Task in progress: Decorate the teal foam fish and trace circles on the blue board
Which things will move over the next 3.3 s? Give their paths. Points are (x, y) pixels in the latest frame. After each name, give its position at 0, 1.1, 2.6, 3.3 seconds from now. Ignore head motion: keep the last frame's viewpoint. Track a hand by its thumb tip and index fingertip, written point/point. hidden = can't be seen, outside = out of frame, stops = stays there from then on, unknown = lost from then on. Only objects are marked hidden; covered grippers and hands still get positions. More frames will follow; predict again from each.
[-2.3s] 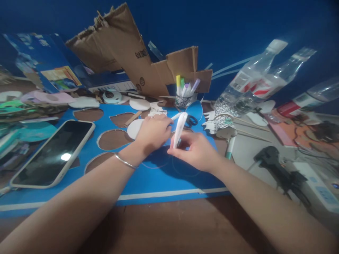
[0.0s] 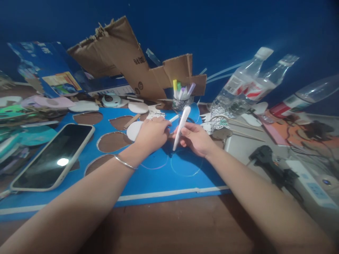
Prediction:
white marker pen: (181, 128) (180, 128) (184, 128) (178, 136)
left hand: (167, 130)/(170, 127) (168, 130)/(171, 127) (181, 133)/(177, 134) (180, 134)/(176, 136)
right hand: (181, 128)/(176, 132) (177, 133)/(174, 134) (181, 127)/(183, 129) (188, 119)/(182, 125)

